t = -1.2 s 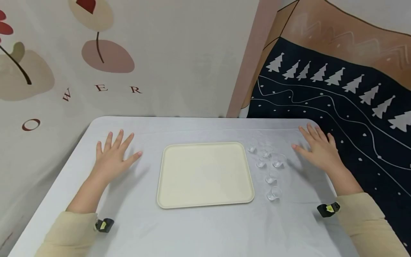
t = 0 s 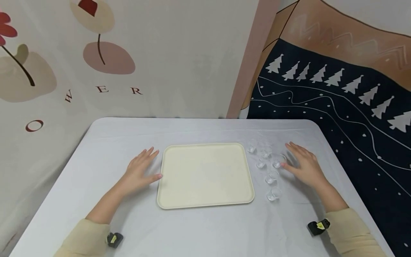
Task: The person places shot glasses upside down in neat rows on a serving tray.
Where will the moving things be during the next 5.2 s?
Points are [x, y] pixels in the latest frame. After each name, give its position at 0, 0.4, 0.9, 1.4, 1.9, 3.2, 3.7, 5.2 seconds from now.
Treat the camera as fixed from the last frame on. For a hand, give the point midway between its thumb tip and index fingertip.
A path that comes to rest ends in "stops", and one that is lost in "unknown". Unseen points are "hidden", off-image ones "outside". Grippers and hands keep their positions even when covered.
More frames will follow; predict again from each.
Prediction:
clear shot glass: [278, 163] [278, 163] [279, 163] [279, 163] [280, 162] [271, 155] [248, 157] [196, 167]
left hand: [154, 163] [158, 170] [158, 174] stops
right hand: [278, 154] [275, 160] [273, 163] [272, 164] [273, 163] [263, 156] [244, 157] [186, 167]

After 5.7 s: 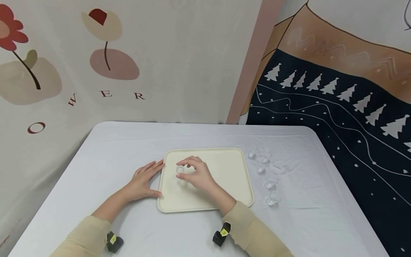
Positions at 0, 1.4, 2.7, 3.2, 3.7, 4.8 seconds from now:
clear shot glass: [180, 171] [172, 173] stops
right hand: [170, 170] [165, 170] [205, 172] [232, 178] [258, 187] [270, 201]

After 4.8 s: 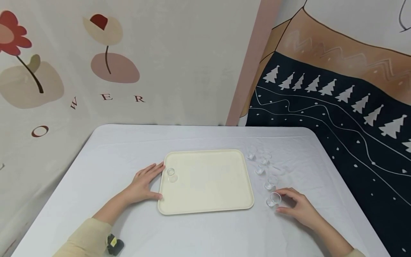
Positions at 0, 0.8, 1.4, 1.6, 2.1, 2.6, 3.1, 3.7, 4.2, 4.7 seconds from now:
clear shot glass: [274, 200] [274, 200] [276, 197] [276, 196] [270, 190] [256, 181] [242, 170] [226, 165] [213, 166] [209, 166]
right hand: [270, 202] [266, 203] [268, 201] [268, 201] [262, 195] [248, 184] [236, 174] [225, 167] [213, 166] [200, 165]

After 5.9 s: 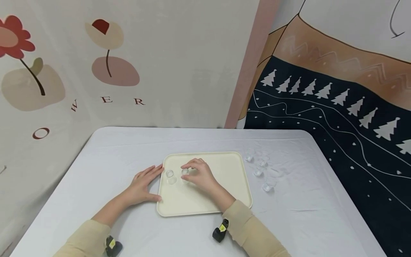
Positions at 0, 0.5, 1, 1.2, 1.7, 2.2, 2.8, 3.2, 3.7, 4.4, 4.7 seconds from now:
right hand: [175, 173] [175, 174] [183, 172] [191, 172] [212, 174] [235, 178] [260, 181] [265, 184] [264, 184] [262, 188] [262, 188]

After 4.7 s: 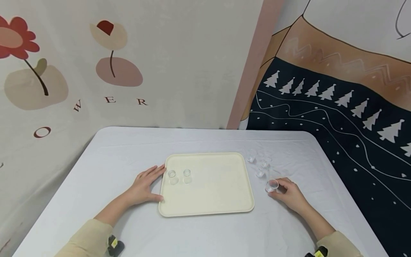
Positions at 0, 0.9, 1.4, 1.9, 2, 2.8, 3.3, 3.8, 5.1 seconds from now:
clear shot glass: [272, 186] [271, 184] [265, 181] [251, 178] [251, 178] [226, 174] [210, 173] [202, 175] [201, 176]
right hand: [264, 189] [263, 187] [257, 182] [249, 180] [246, 179] [218, 173] [202, 170] [194, 171] [202, 170]

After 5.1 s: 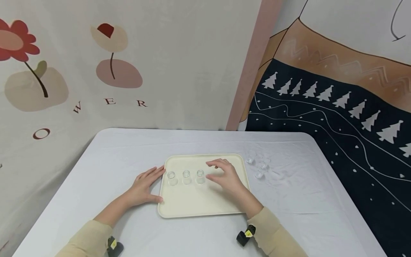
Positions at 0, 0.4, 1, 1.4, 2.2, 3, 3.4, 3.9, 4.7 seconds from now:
right hand: [201, 170] [217, 172] [242, 173] [257, 172] [260, 174] [255, 175] [254, 176] [256, 176] [251, 177]

